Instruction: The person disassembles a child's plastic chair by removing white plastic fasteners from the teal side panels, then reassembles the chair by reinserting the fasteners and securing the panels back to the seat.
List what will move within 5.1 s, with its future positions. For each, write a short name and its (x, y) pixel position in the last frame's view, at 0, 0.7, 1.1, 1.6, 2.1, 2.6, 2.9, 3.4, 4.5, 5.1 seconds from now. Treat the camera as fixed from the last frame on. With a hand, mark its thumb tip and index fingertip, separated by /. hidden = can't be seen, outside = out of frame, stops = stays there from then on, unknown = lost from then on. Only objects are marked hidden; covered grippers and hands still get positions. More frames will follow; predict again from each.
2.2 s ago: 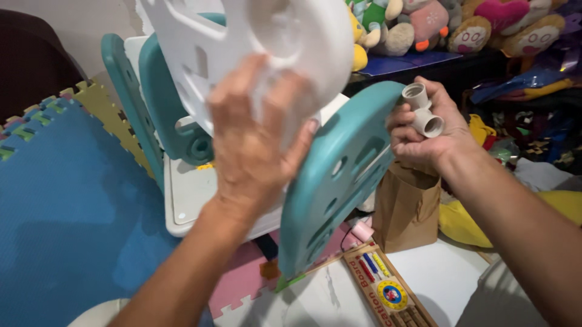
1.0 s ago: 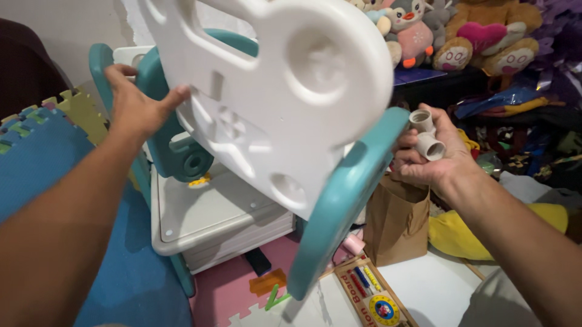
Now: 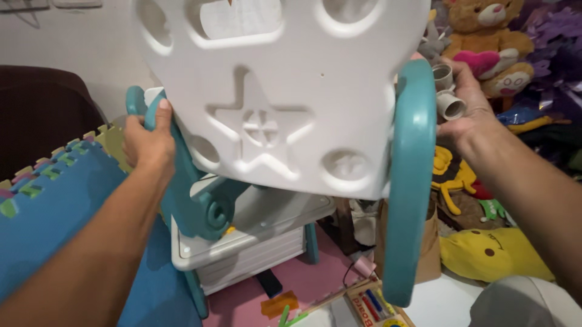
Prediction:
white and teal plastic child's chair: (273, 109) (245, 92) (231, 114) (236, 113) (241, 135) (251, 153) (262, 158) (256, 163) (297, 166) (366, 185)
teal car-shaped side panel: (411, 177) (351, 176) (333, 196) (310, 209) (299, 229) (350, 282) (371, 276) (363, 258) (448, 248) (487, 265)
bunch of white threaded plastic fasteners: (447, 93) (400, 85) (387, 115) (380, 138) (379, 147) (411, 217) (414, 227) (422, 206) (489, 146) (527, 164)
left hand: (166, 101)/(151, 124) (176, 61)/(175, 70) (307, 71)/(189, 27) (262, 107)/(156, 41) (227, 116)/(136, 69) (216, 100)/(132, 71) (227, 113)/(142, 71) (223, 135)/(169, 96) (274, 119)/(227, 54) (360, 98)/(338, 44)
right hand: (441, 56)/(424, 63) (407, 49)/(395, 71) (389, 81)/(381, 101) (372, 100)/(378, 135) (362, 110)/(374, 146) (394, 185)/(396, 206) (397, 197)/(401, 217) (404, 176)/(404, 194) (465, 119)/(480, 143) (495, 136)/(516, 160)

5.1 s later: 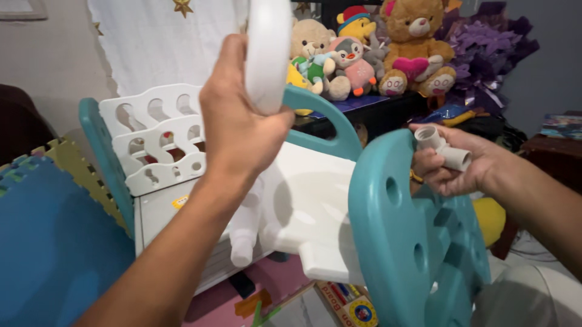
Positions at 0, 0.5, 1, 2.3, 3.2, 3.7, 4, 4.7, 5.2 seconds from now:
white and teal plastic child's chair: (291, 168) (331, 182) (350, 207) (274, 267) (293, 299) (299, 285) stops
teal car-shaped side panel: (418, 236) (433, 252) (446, 243) (332, 223) (331, 236) (319, 205) (284, 187) (248, 214) (241, 208)
bunch of white threaded plastic fasteners: (441, 148) (466, 176) (479, 157) (366, 184) (359, 205) (334, 165) (315, 149) (273, 170) (258, 187)
left hand: (289, 96)/(263, 49) (345, 109)/(351, 54) (376, 153)/(383, 86) (323, 216)/(323, 200) (349, 223)/(353, 224) (320, 190)/(321, 170) (246, 181)/(247, 179) (212, 199)/(202, 190) (244, 217)/(236, 189)
right hand: (417, 126)/(433, 145) (432, 151)/(448, 172) (444, 135)/(454, 157) (360, 178)/(368, 194) (357, 203)/(363, 214) (340, 155)/(338, 169) (326, 134)/(319, 148) (286, 159)/(279, 174) (268, 174)/(268, 181)

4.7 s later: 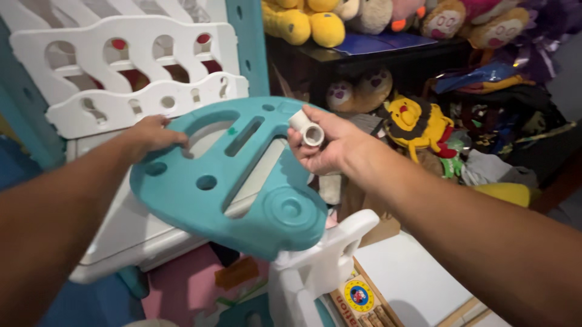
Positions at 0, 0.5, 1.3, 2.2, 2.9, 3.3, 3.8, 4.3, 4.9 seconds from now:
white and teal plastic child's chair: (309, 277) (309, 277) (309, 277) (309, 289) (330, 287) (382, 244) (403, 244) (413, 233) (479, 251)
teal car-shaped side panel: (236, 173) (228, 170) (204, 161) (243, 187) stops
bunch of white threaded plastic fasteners: (306, 129) (260, 144) (228, 132) (259, 168) stops
left hand: (184, 144)/(168, 126) (233, 179)/(220, 135) (204, 167)/(211, 134) (304, 200)/(316, 189) (314, 266)/(308, 242) (354, 210)/(351, 174) (330, 192)/(309, 169) (283, 212)/(270, 197) (288, 152)/(279, 167)
right hand: (304, 105)/(292, 126) (269, 119)/(268, 130) (236, 118)/(249, 121) (372, 228)/(368, 230) (381, 305)/(376, 310) (424, 281)/(428, 280) (470, 250)/(473, 250) (494, 217)/(486, 203) (492, 196)/(503, 161)

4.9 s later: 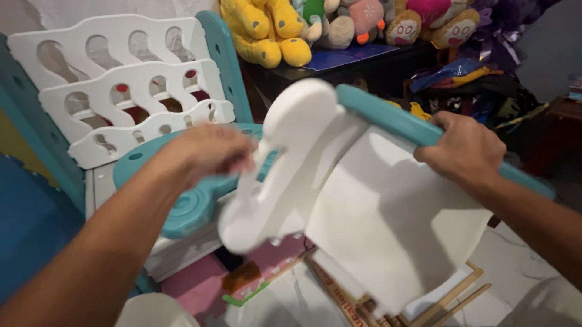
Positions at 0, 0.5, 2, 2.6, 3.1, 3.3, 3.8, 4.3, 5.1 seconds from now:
white and teal plastic child's chair: (373, 186) (348, 197) (406, 239) (407, 240) (403, 237) (405, 238) (415, 248) (415, 251) (416, 258)
white cross-slotted plastic fastener: hidden (297, 122) (372, 176) (372, 185) (374, 184) (378, 183) (378, 201) (380, 197) (378, 209)
left hand: (253, 144)/(249, 157) (299, 153)/(307, 161) (357, 222)/(369, 182) (358, 231)/(370, 194) (361, 231)/(374, 194) (363, 229)/(376, 187) (365, 249)/(378, 221) (367, 243)/(380, 208) (361, 256)/(366, 203)
right hand: (422, 159)/(429, 131) (402, 152)/(400, 139) (374, 181)/(385, 178) (378, 195)/(371, 180) (366, 184)/(377, 183) (374, 185)/(389, 187) (380, 211)/(369, 197) (376, 205)/(378, 194) (383, 221)/(363, 208)

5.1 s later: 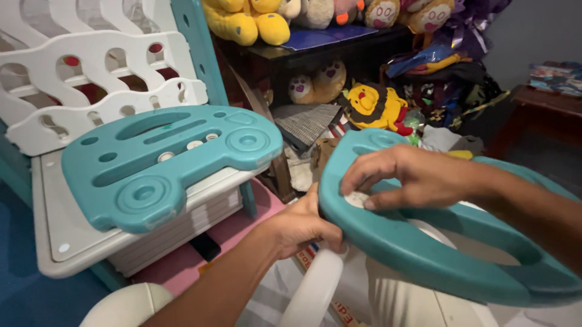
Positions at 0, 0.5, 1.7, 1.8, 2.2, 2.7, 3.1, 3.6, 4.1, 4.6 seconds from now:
white and teal plastic child's chair: (396, 250) (399, 249) (405, 257) (405, 258) (405, 258) (399, 253) (391, 253) (386, 254) (389, 252) (362, 238)
white cross-slotted plastic fastener: (356, 199) (362, 195) (383, 203) (378, 205) (378, 199) (370, 202) (358, 203) (349, 203) (353, 200) (328, 178)
left hand: (338, 248)/(343, 192) (345, 185)/(347, 181) (355, 191)/(360, 167) (356, 191)/(363, 166) (357, 192)/(363, 164) (352, 194)/(356, 185) (343, 194)/(342, 159) (345, 227)/(350, 180) (350, 258)/(350, 179) (320, 233)/(324, 170)
right hand: (362, 212)/(341, 198) (367, 205)/(354, 191) (370, 214)/(352, 194) (382, 205)/(394, 203) (371, 209)/(376, 192) (367, 213)/(375, 201) (368, 219)/(352, 198) (356, 212)/(365, 203) (355, 209)/(357, 193) (331, 190)/(321, 174)

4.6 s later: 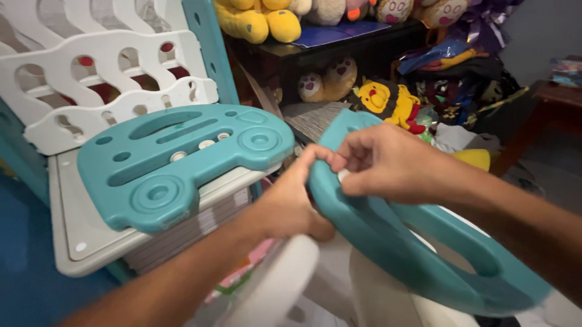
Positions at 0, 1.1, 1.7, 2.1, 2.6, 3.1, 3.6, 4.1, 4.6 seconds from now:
white and teal plastic child's chair: (377, 236) (341, 215) (341, 214) (340, 213) (338, 213) (336, 215) (344, 204) (353, 214) (339, 208)
white cross-slotted plastic fastener: (345, 176) (296, 154) (288, 157) (294, 167) stops
white cross-slotted plastic fastener: hidden hidden hidden hidden (317, 124) (312, 126) (336, 111) (358, 122) (345, 123)
left hand: (334, 230)/(338, 167) (286, 205)/(290, 135) (282, 208)/(287, 136) (284, 214)/(287, 139) (281, 224)/(281, 150) (278, 229)/(277, 156) (286, 208)/(294, 133) (286, 219)/(305, 112) (320, 124)/(319, 143)
right hand: (346, 187)/(335, 171) (309, 167)/(297, 141) (301, 169)/(282, 143) (318, 123)/(346, 119) (318, 130)/(323, 118) (307, 132)/(314, 124) (328, 115)/(333, 98) (337, 116)/(338, 83) (331, 117)/(317, 99)

